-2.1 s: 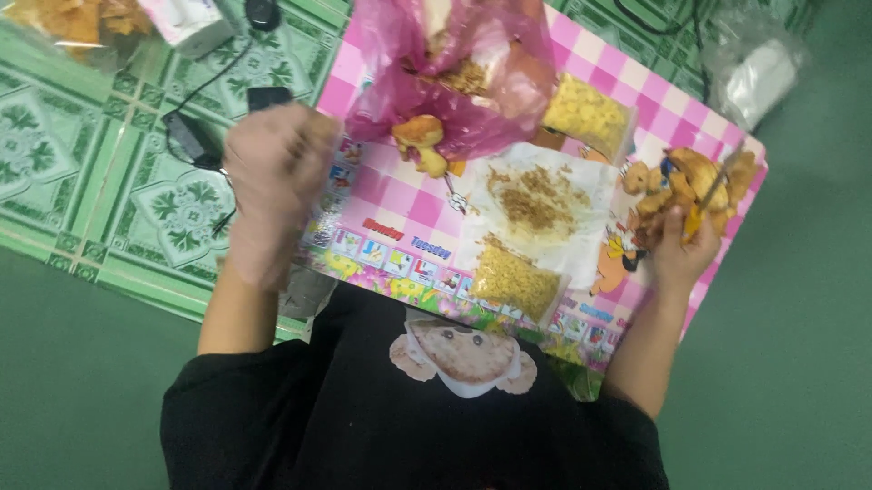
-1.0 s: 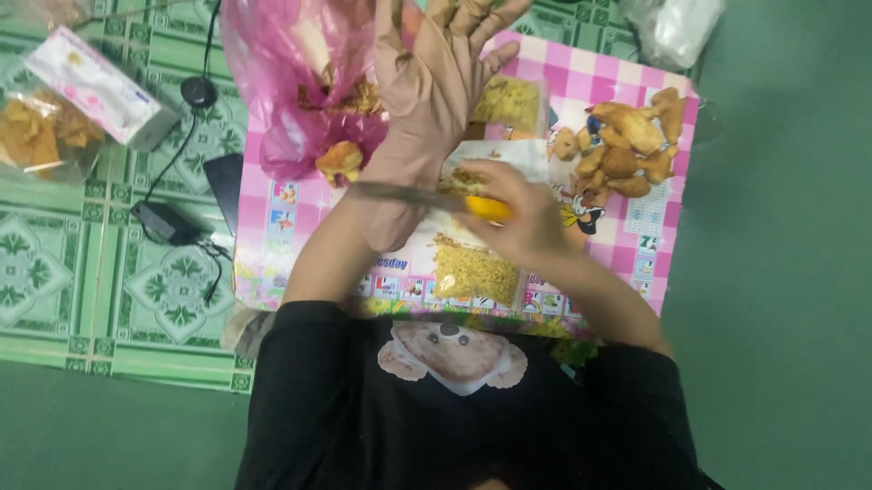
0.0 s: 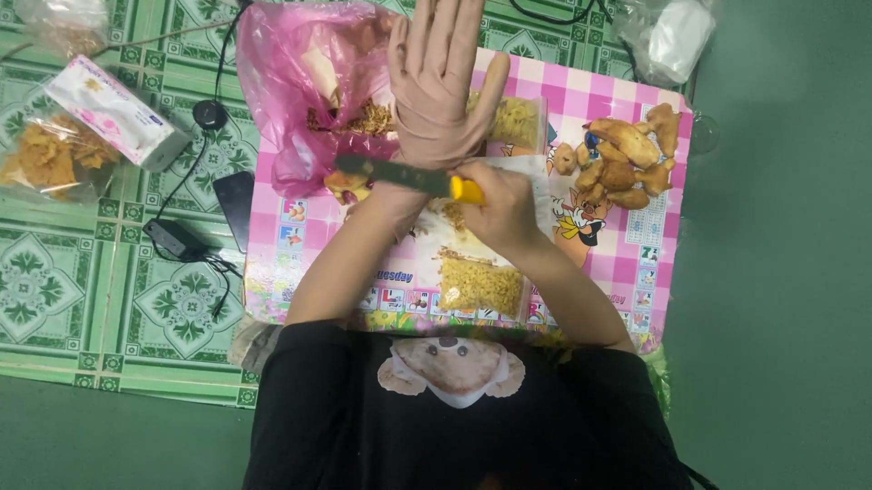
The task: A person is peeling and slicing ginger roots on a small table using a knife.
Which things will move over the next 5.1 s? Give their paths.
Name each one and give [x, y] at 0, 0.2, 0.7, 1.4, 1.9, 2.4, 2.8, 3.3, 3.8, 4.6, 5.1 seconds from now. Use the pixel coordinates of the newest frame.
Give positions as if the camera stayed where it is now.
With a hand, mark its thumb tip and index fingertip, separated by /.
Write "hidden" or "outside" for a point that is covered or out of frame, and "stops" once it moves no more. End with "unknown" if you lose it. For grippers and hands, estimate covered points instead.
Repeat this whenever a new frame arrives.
knife with yellow handle: [411, 177] [384, 214] [385, 202] [543, 166] [535, 171] [533, 173] [495, 224] [496, 230] [491, 233] [505, 223] [505, 209]
partly peeled knobby ginger root: [346, 186] [346, 186] [346, 186] [354, 165] [367, 195] [472, 196] [479, 205] [460, 207] [451, 202] [440, 192] [384, 233]
left hand: [508, 58]/outside [518, 65]/outside [521, 81]/[500, 7] [379, 177]/[352, 154] [384, 210]/[364, 168] [480, 223]/[478, 167] [477, 221]/[481, 177] [469, 251]/[474, 161] [467, 243]/[473, 174] [461, 216]/[473, 163] [435, 192]/[450, 178]
right hand: [462, 189]/[453, 174] [439, 199]/[448, 196] [446, 206]/[445, 192] [548, 193]/[559, 196] [556, 196]/[550, 193] [560, 207]/[538, 184] [534, 241]/[513, 222] [528, 243]/[506, 228] [530, 251]/[505, 232] [542, 247]/[520, 230] [538, 242]/[525, 222]

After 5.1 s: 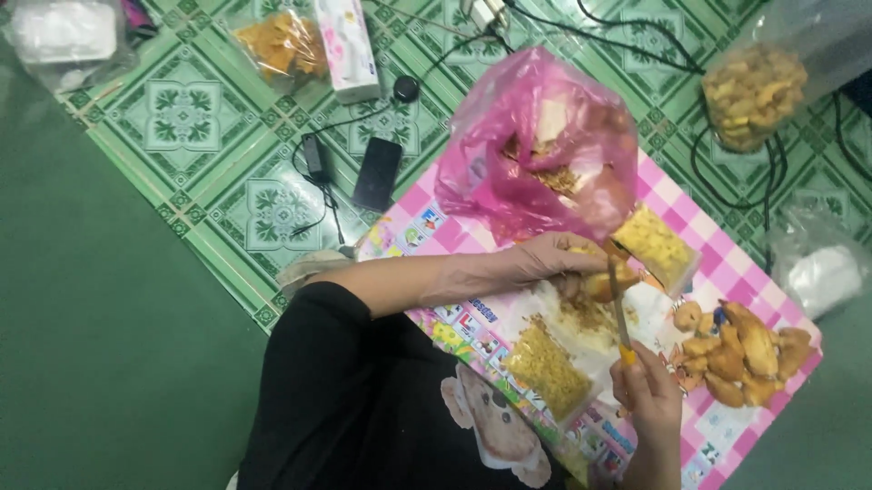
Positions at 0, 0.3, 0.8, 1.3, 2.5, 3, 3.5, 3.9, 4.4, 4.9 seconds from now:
knife with yellow handle: [620, 317] [606, 317] [606, 314] [648, 319] [629, 329] [614, 317] [594, 320] [602, 316] [597, 313] [592, 316]
partly peeled knobby ginger root: [604, 279] [576, 297] [488, 306] [488, 306] [647, 277] [634, 266] [632, 268] [632, 268] [627, 264] [609, 266]
left hand: [599, 268]/[613, 264] [593, 258]/[615, 263] [584, 241]/[597, 257] [555, 183]/[586, 189] [609, 282]/[612, 274] [619, 302]/[632, 258] [618, 299]/[634, 248] [618, 297]/[629, 253] [616, 292]/[623, 254] [601, 305]/[606, 271]
right hand: [634, 365]/[630, 341] [620, 367]/[615, 340] [620, 360]/[615, 334] [652, 355]/[651, 331] [656, 366]/[651, 337] [645, 361]/[635, 333] [633, 358]/[626, 334] [639, 359]/[633, 333] [633, 355]/[630, 331] [640, 352]/[638, 323]

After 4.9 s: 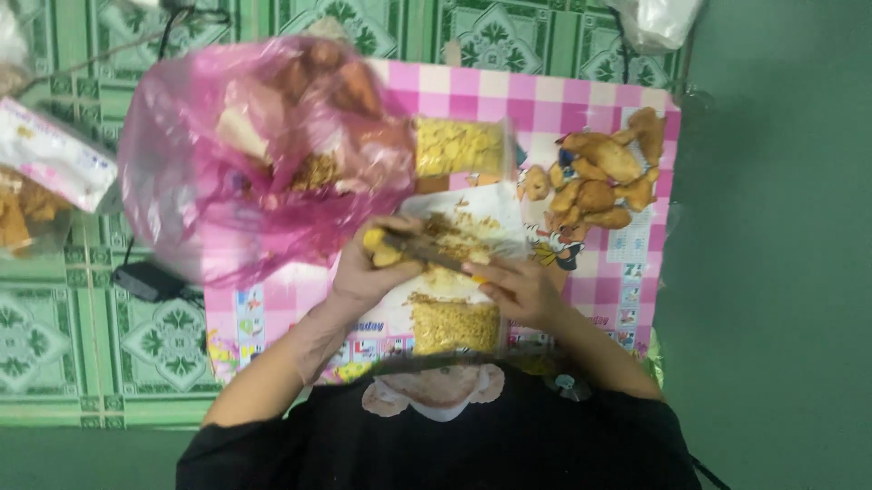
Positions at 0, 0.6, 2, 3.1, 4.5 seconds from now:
knife with yellow handle: [443, 260] [461, 240] stops
partly peeled knobby ginger root: [386, 248] [362, 209] [353, 218] [353, 219] [397, 231]
white container in clear plastic bag: [657, 20] [657, 20] [657, 20] [663, 28] [677, 79]
clear drinking glass: [694, 112] [700, 87] [667, 117] hidden [693, 200]
left hand: [425, 267]/[408, 230] [380, 211]/[379, 197] [373, 215]/[369, 206] [369, 214]/[366, 206] [410, 222]/[419, 212]
right hand: [483, 282]/[462, 262] [700, 85]/[703, 65] [658, 129]/[672, 108] [604, 116]/[603, 85] outside

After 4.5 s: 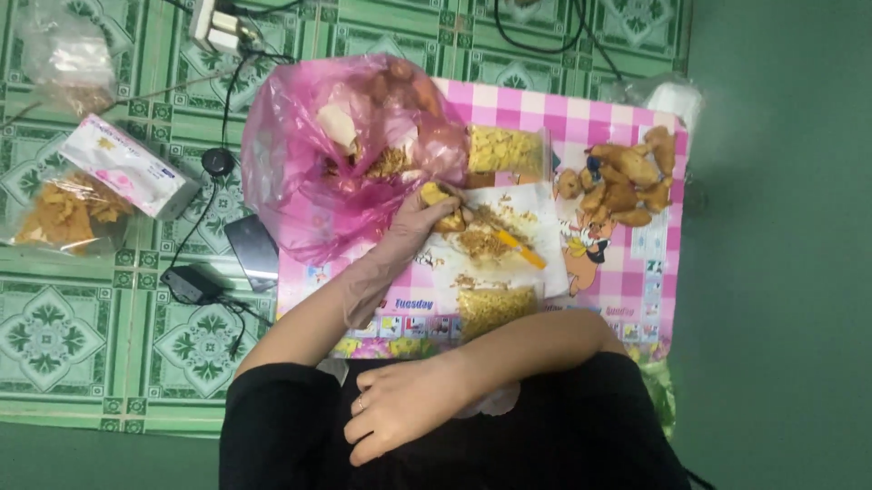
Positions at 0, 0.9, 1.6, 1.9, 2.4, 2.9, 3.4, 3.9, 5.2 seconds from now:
knife with yellow handle: [504, 237] [504, 237] [506, 234] [525, 220] [517, 240] [502, 243] [504, 251] [499, 251] [494, 261]
partly peeled knobby ginger root: [443, 207] [446, 209] [461, 216] [459, 218] [467, 224] [460, 236] [460, 241] [461, 230] [456, 235]
left hand: [453, 203]/[460, 196] [462, 207]/[467, 199] [483, 216]/[482, 203] [458, 204]/[473, 169] [486, 239]/[489, 205] [497, 250]/[496, 227] [499, 254]/[499, 234] [492, 252]/[492, 216] [497, 272]/[487, 241]
right hand: [382, 443]/[357, 451] [410, 434]/[373, 438] [509, 248]/[512, 227] [528, 236]/[531, 221] [524, 242]/[516, 233] [519, 250]/[513, 242] [521, 260]/[512, 250] [518, 261]/[505, 250] [513, 269]/[501, 258]

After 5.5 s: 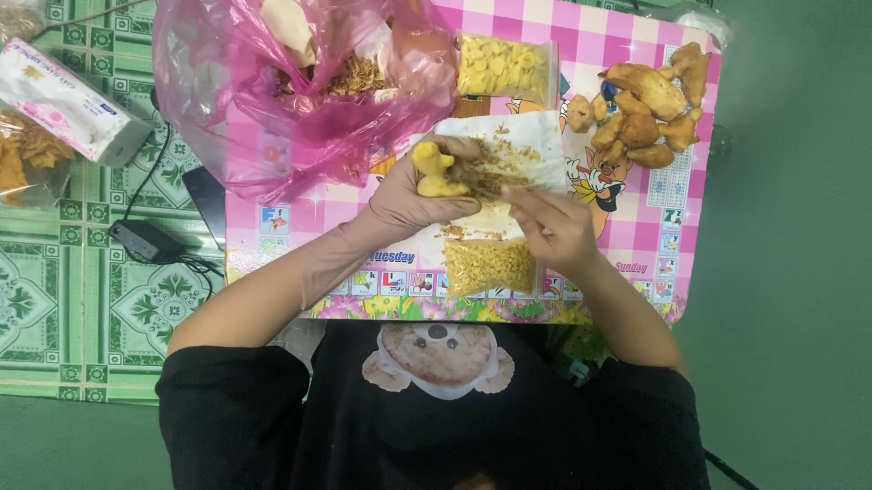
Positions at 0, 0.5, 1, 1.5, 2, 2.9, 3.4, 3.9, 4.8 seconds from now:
knife with yellow handle: [501, 188] [506, 188] [504, 176] [493, 200] [486, 204] [483, 201] [482, 202] [479, 212] [484, 215]
left hand: [476, 209]/[464, 145] [473, 225]/[462, 138] [476, 207]/[458, 105] [475, 209]/[474, 143] [480, 220]/[474, 174] [476, 211]/[471, 176] [474, 216]/[475, 181] [473, 219]/[473, 178] [478, 225]/[484, 180]
right hand: [514, 204]/[502, 189] [521, 203]/[520, 197] [518, 196]/[516, 185] [520, 213]/[503, 197] [516, 214]/[500, 207] [509, 218]/[494, 208] [514, 217]/[500, 205] [506, 227]/[493, 217] [511, 228]/[498, 218]

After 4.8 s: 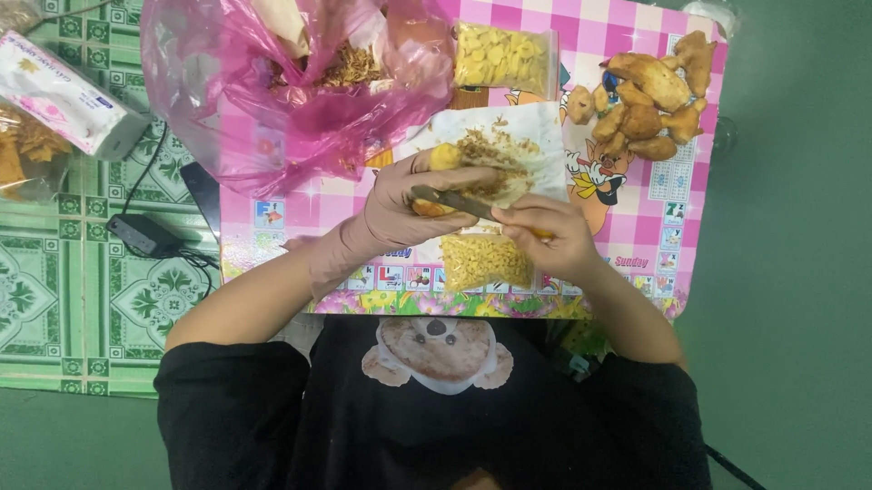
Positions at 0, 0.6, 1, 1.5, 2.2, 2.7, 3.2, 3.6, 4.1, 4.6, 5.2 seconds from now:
knife with yellow handle: [480, 210] [504, 203] [494, 210] [485, 217] [487, 209] [481, 214] [481, 203] [520, 209] [495, 204] [500, 188] [500, 180]
partly peeled knobby ginger root: [439, 177] [444, 167] [442, 187] [432, 201] [432, 175] [431, 187] [429, 180] [430, 170] [418, 168] [421, 165] [425, 148]
left hand: [472, 221]/[478, 175] [466, 209]/[444, 97] [468, 225]/[463, 177] [473, 236]/[478, 196] [462, 193]/[473, 167] [472, 226]/[479, 186] [471, 221]/[484, 161] [463, 196]/[458, 146] [462, 190]/[461, 161] [458, 200]/[467, 151] [438, 181]/[460, 113]
right hand: [508, 223]/[494, 214] [518, 222]/[517, 169] [501, 245]/[497, 193] [502, 240]/[493, 190] [513, 230]/[507, 209] [508, 235]/[511, 216] [505, 223]/[511, 209] [529, 218]/[521, 214] [523, 224]/[523, 215] [524, 207]/[527, 195] [524, 202]/[521, 193]

